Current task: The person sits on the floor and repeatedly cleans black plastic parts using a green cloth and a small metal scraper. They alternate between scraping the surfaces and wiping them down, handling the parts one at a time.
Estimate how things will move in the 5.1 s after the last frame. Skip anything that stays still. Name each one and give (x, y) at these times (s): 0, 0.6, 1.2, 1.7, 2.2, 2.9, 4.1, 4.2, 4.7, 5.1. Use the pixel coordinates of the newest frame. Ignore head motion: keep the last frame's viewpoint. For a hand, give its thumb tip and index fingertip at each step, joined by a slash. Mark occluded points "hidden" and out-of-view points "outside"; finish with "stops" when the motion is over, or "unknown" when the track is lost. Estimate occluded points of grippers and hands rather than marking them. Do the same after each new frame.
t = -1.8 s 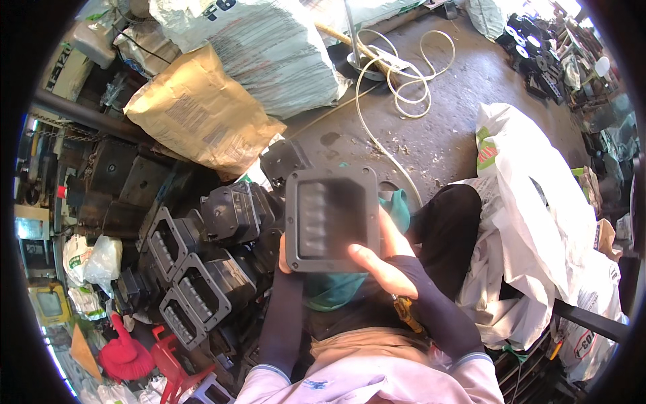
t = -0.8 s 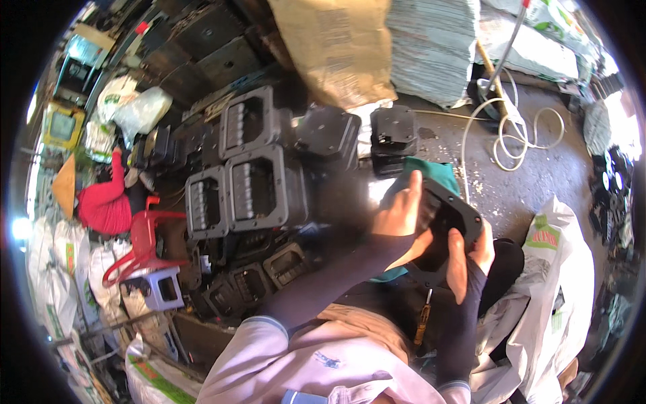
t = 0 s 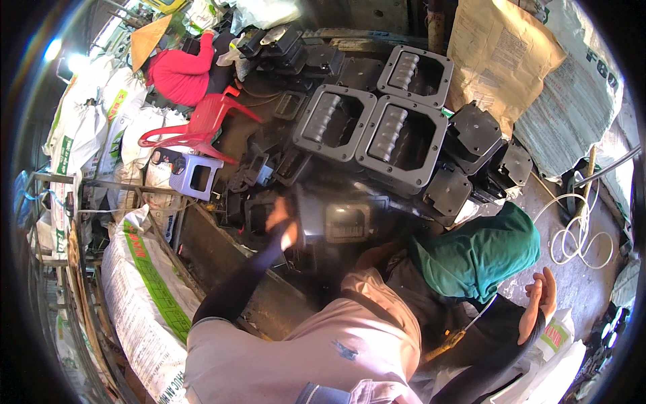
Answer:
black plastic housing: (512, 165) (512, 165) (512, 165) (507, 173) (544, 185) (569, 234) (560, 215) (561, 212) (572, 230) (568, 248)
yellow-handled metal scraper tool: (452, 339) (452, 339) (452, 339) (457, 318) (503, 330) (569, 267) (548, 269) (557, 263) (565, 263) (570, 281)
left hand: (300, 214)/(284, 198) (270, 186)/(259, 184) (367, 191)/(363, 162) (491, 181)/(528, 153) (531, 195)/(557, 154) (551, 251)/(579, 214) (570, 195)/(560, 205) (572, 207)/(559, 195) (561, 245)/(579, 207) (555, 252)/(579, 250)
right hand: (538, 281)/(546, 269) (528, 288)/(534, 277) (485, 290)/(489, 292) (428, 325)/(464, 305) (483, 327)/(501, 324) (561, 268)/(559, 276) (533, 269)/(538, 272) (538, 267)/(543, 269) (556, 269)/(556, 271) (558, 280)/(561, 284)

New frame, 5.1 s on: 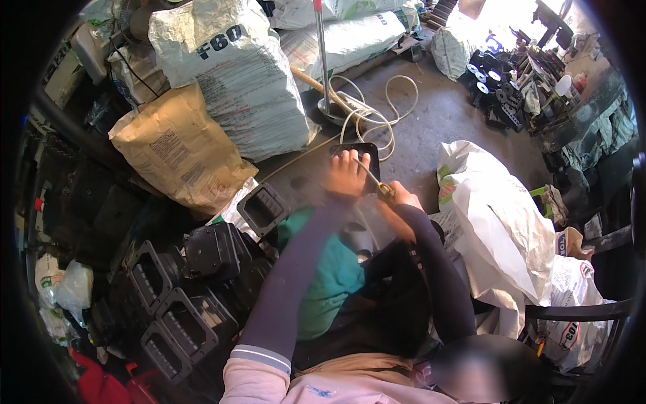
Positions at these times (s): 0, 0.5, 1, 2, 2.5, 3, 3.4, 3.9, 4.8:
black plastic housing: (359, 165) (347, 158) (325, 151) (327, 156) (316, 153) (326, 156) (326, 156) (327, 159) (336, 164)
yellow-handled metal scraper tool: (382, 188) (402, 199) (383, 206) (346, 176) (375, 192) (354, 176) (381, 196) (359, 197) (377, 180)
left hand: (359, 179)/(366, 152) (357, 180)/(328, 141) (294, 148)/(311, 140) (300, 155)/(313, 143) (288, 148)/(303, 140) (299, 149)/(316, 142) (296, 148)/(313, 141) (299, 151)/(315, 143) (304, 150)/(323, 147)
right hand: (377, 200)/(386, 192) (394, 213)/(402, 208) (377, 219)/(381, 216) (340, 190)/(350, 184) (368, 207)/(377, 202) (353, 189)/(363, 182) (375, 207)/(385, 200) (353, 211)/(356, 198) (370, 195)/(378, 188)

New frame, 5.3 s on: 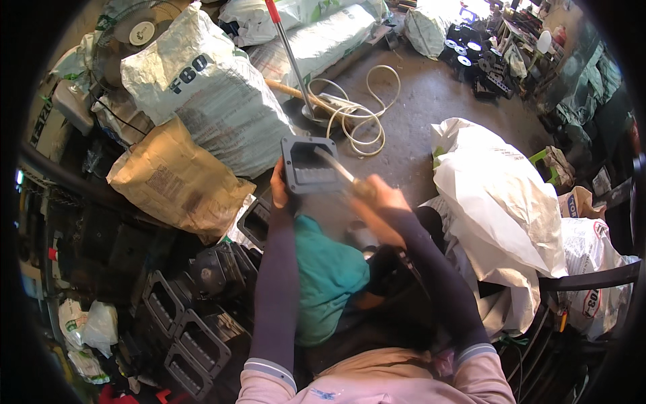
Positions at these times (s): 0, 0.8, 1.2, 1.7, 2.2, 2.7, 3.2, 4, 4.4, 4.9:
black plastic housing: (311, 166) (309, 164) (319, 202) (306, 253) (301, 252) (300, 251) (291, 252) (300, 260) (303, 252) (310, 258)
green cloth: (328, 275) (328, 275) (328, 275) (328, 275) (328, 275) (327, 296) (264, 251) (303, 254) (259, 251) (308, 252)
yellow-handled metal scraper tool: (356, 185) (373, 203) (358, 281) (358, 281) (358, 281) (358, 281) (358, 281) (358, 281) (358, 281) hidden
left hand: (279, 162)/(295, 152) (275, 163)/(289, 153) (274, 211)/(290, 199) (278, 260)/(278, 245) (266, 260)/(274, 248) (297, 278)/(276, 260) (258, 252)/(275, 236) (247, 263)/(280, 230) (278, 246)/(293, 235) (272, 244)/(295, 230)
right hand: (351, 208)/(359, 195) (367, 218)/(379, 206) (356, 212)/(358, 200) (354, 235)/(354, 233) (356, 256)/(357, 256) (357, 213)/(356, 215) (309, 248)/(291, 214) (316, 284)/(292, 266) (315, 228)/(302, 200) (327, 288)/(304, 262)

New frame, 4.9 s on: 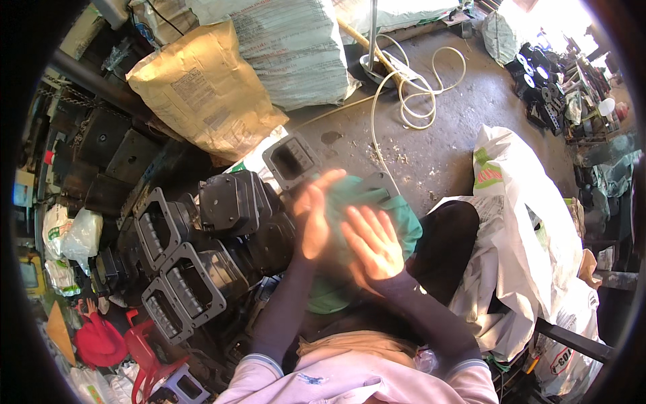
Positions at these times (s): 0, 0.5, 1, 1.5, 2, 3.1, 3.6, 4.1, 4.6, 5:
black plastic housing: (348, 217) (355, 224) (330, 201) (351, 208) (360, 190) (361, 198) (349, 203) (334, 213) (343, 226) (301, 213)
green cloth: (376, 217) (382, 226) (375, 213) (382, 223) (356, 256) (378, 227) (365, 243) (366, 218) (376, 239) (357, 237)
left hand: (312, 189)/(340, 181) (339, 214)/(352, 193) (273, 196)/(308, 181) (332, 199)/(340, 185) (324, 174)/(327, 170) (356, 212)/(355, 202) (334, 212)/(337, 178) (306, 203)/(329, 187) (308, 188)/(342, 192) (287, 195)/(319, 188)
right hand: (355, 256)/(345, 221) (365, 268)/(357, 242) (324, 248)/(319, 217) (348, 271)/(339, 252) (382, 251)/(376, 218) (382, 193)/(389, 165) (373, 247)/(377, 207) (352, 266)/(355, 228) (359, 181)/(341, 181) (354, 234)/(357, 189)

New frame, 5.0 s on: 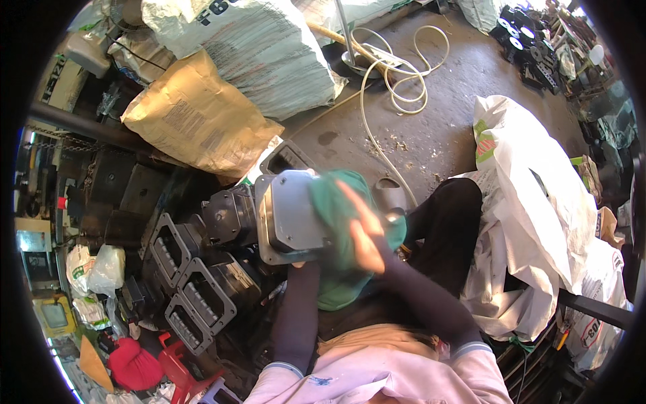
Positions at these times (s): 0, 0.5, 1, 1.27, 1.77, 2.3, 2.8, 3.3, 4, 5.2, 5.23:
black plastic housing: (295, 216) (291, 203) (290, 208) (306, 214) (285, 209) (295, 227) (290, 235) (296, 237) (306, 233) (299, 231) (300, 232)
green cloth: (345, 230) (346, 233) (345, 232) (368, 211) (344, 233) (347, 245) (362, 227) (367, 196) stops
left hand: (280, 201)/(308, 189) (281, 204)/(306, 189) (273, 207)/(295, 188) (292, 213)/(316, 194) (275, 207)/(296, 185) (298, 206)/(309, 184) (281, 220)/(302, 193) (310, 217)/(316, 192) (307, 221)/(326, 192) (302, 212)/(312, 187) (304, 212)/(315, 187)
right hand: (347, 228)/(341, 184) (339, 267)/(342, 241) (364, 242)/(359, 216) (320, 251)/(301, 214) (370, 229)/(363, 199) (349, 234)/(344, 214) (396, 221)/(392, 190) (345, 250)/(345, 215) (351, 236)/(353, 218) (336, 256)/(337, 243) (337, 258)/(337, 246)

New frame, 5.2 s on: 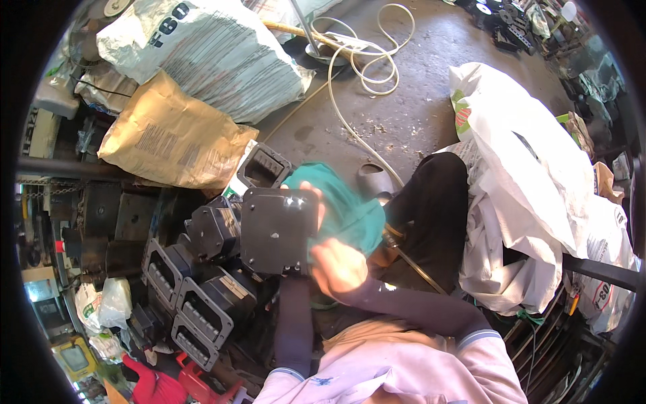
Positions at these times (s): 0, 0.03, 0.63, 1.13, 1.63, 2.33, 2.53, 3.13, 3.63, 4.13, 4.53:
black plastic housing: (280, 231) (280, 232) (297, 255) (300, 245) (290, 215) (326, 211) (342, 230) (313, 203) (302, 191) (304, 208) (293, 220)
green cloth: (345, 214) (345, 214) (332, 203) (322, 185) (344, 235) (332, 266) (318, 185) (334, 262) (344, 242) (334, 245) (332, 235)
left hand: (279, 212)/(286, 184) (281, 212)/(288, 184) (270, 228)/(300, 207) (276, 225)/(301, 198) (274, 211)/(297, 184) (250, 211)/(284, 189) (287, 210)/(308, 209) (265, 211)/(283, 202) (300, 220)/(295, 209) (270, 249)/(282, 198) (262, 245)/(272, 214)
right hand: (320, 251)/(317, 238) (320, 253)/(317, 241) (353, 206)/(339, 181) (352, 229)/(331, 209) (337, 276)/(323, 253) (384, 208)/(372, 184) (393, 204)/(382, 183) (364, 228)/(354, 201) (366, 237)/(361, 205) (340, 248)/(318, 229) (355, 231)/(330, 208)

